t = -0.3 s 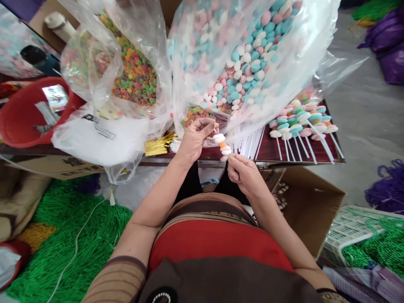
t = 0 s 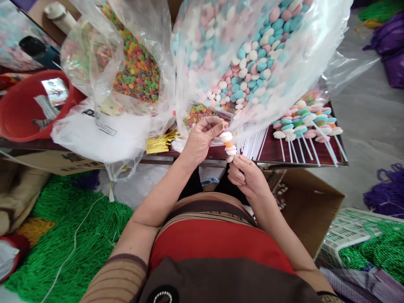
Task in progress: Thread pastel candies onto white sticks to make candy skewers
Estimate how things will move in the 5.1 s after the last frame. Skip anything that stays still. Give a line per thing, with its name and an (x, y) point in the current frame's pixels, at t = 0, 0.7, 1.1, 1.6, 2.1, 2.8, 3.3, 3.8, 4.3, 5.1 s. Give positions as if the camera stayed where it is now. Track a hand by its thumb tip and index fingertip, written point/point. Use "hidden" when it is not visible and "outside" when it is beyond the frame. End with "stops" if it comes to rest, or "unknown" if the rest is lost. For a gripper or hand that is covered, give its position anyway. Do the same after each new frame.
white stick with stacked candies: (229, 146) (228, 145) (245, 141) (256, 140) (255, 137) (249, 137) (244, 139) (238, 140) (233, 142) (231, 143)
orange ring candy: (225, 125) (228, 132) (246, 128) (258, 126) (257, 122) (250, 122) (245, 121) (235, 123) (230, 125) (229, 126)
left hand: (226, 120)/(220, 123) (230, 127)/(225, 130) (233, 100)/(234, 100) (222, 99)/(223, 101) (240, 101)/(239, 103) (235, 101)/(237, 101) (244, 119)/(243, 127) (238, 127)/(235, 126) (232, 125)/(229, 129) (232, 124)/(231, 121)
right hand: (231, 157)/(228, 161) (227, 153)/(226, 159) (242, 147)/(237, 155) (252, 147)/(245, 151) (252, 145)/(245, 149) (249, 146)/(242, 152) (244, 148)/(237, 155) (239, 147)/(232, 155) (236, 147)/(229, 156) (234, 151)/(228, 159)

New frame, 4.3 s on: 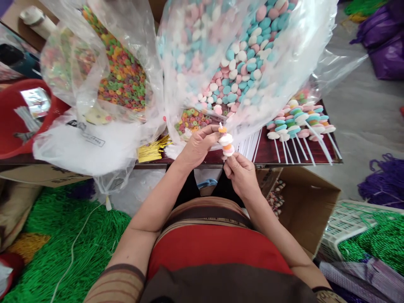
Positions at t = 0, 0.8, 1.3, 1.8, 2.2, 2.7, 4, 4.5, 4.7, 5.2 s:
white stick with stacked candies: (227, 146) (225, 148) (229, 144) (230, 119) (330, 80) outside (240, 155) (246, 150) (235, 149) (232, 153)
orange ring candy: (223, 130) (221, 132) (207, 124) hidden hidden hidden (238, 144) (246, 138) (232, 137) (225, 142)
left hand: (224, 130)/(221, 134) (224, 130)/(223, 126) (209, 120)/(209, 122) (222, 125)/(220, 126) (236, 122)/(228, 125) (218, 124)/(211, 123) (239, 140)/(238, 145) (205, 123)/(206, 124) (220, 119)/(218, 119) (227, 131)/(224, 129)
right hand: (229, 153)/(224, 161) (228, 157)/(223, 164) (232, 155)/(227, 162) (220, 132)/(221, 139) (296, 97)/(287, 106) outside/(375, 32) (238, 163)/(232, 169) (243, 160)/(240, 169) (236, 160)/(231, 170) (235, 164)/(227, 170)

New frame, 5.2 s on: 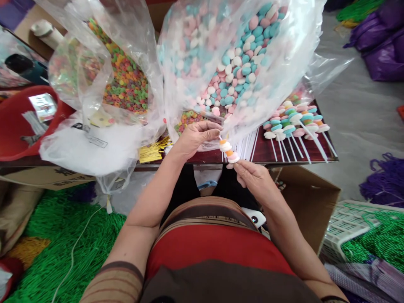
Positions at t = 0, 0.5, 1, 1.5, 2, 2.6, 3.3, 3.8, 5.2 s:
white stick with stacked candies: (229, 152) (228, 148) (249, 143) (252, 129) (238, 117) (230, 120) (234, 124) (220, 151) (216, 152)
orange ring candy: (223, 142) (226, 140) (249, 130) (254, 115) (239, 102) (229, 106) (231, 110) (214, 141) (214, 142)
round white candy: hidden hidden hidden (216, 102) (221, 133) (220, 138) (214, 136) (207, 130) (212, 134)
left hand: (223, 131)/(221, 129) (231, 135)/(225, 140) (216, 110)/(217, 109) (213, 105)/(219, 99) (224, 127)/(220, 125) (225, 134)/(219, 130) (216, 129)/(213, 133) (208, 124)/(205, 128) (213, 135)/(212, 133)
right hand: (233, 162)/(225, 169) (226, 156)/(222, 163) (243, 151)/(239, 157) (242, 136)/(239, 144) (222, 132)/(223, 135) (224, 133)/(220, 136) (230, 139)/(223, 141) (223, 163)/(215, 169) (219, 165)/(223, 179)

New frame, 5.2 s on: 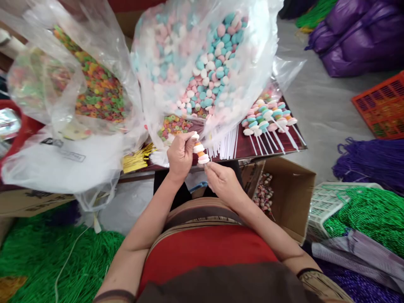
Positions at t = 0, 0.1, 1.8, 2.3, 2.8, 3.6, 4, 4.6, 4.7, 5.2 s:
white stick with stacked candies: (200, 153) (200, 152) (277, 118) (281, 117) (285, 115) (282, 116) (282, 116) (282, 116) (282, 116) hidden
bare white stick: hidden hidden hidden hidden hidden hidden hidden (236, 155) (242, 163) (224, 164)
left hand: (195, 137)/(195, 135) (195, 137)/(195, 135) (199, 133)/(197, 127) (182, 131)/(181, 127) (184, 131)/(182, 129) (192, 139)/(196, 139) (195, 141)/(199, 139) (194, 139)/(199, 136) (197, 141)/(201, 134) (216, 142)/(217, 145)
right hand: (204, 166)/(209, 179) (203, 164)/(208, 177) (292, 116)/(285, 115) unknown

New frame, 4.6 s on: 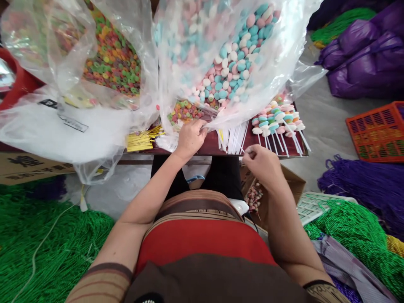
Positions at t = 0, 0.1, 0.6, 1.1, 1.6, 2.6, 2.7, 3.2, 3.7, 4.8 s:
bare white stick: (242, 151) (247, 159) (233, 156) (232, 157) (237, 147) (234, 116) (237, 116) (234, 116) hidden (228, 104)
clear plastic bag of pastel candies: (229, 52) (228, 55) (236, 52) (236, 52) (236, 52) (236, 45) (236, 40) (232, 44) (233, 44) (236, 48)
left hand: (203, 128)/(208, 127) (206, 131)/(211, 125) (232, 131)/(229, 136) (226, 127)/(225, 131) (194, 107)/(195, 109) (225, 99)/(234, 97) (230, 103)/(237, 102) (237, 109)/(248, 103) (208, 107)/(216, 99) (226, 107)/(219, 111)
right hand: (246, 154)/(244, 155) (250, 165)/(250, 167) (233, 169)/(236, 168) (227, 145)/(219, 145) (233, 139)/(226, 140) (230, 119)/(225, 117) (233, 120)/(229, 117) (232, 121)/(227, 120) (223, 120)/(218, 122) (223, 106)/(219, 111)

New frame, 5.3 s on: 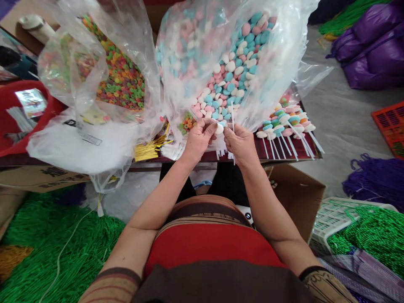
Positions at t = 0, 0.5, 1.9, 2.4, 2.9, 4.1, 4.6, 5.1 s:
bare white stick: (228, 120) (228, 128) (250, 136) (251, 141) (243, 142) (213, 129) (221, 129) hidden
round white candy: (219, 128) (218, 130) (233, 256) hidden hidden hidden hidden hidden
round blue candy: hidden hidden (238, 131) (236, 136) (229, 137) (194, 137) hidden hidden
left hand: (218, 120)/(216, 124) (216, 122)/(216, 124) (223, 229)/(219, 216) unknown

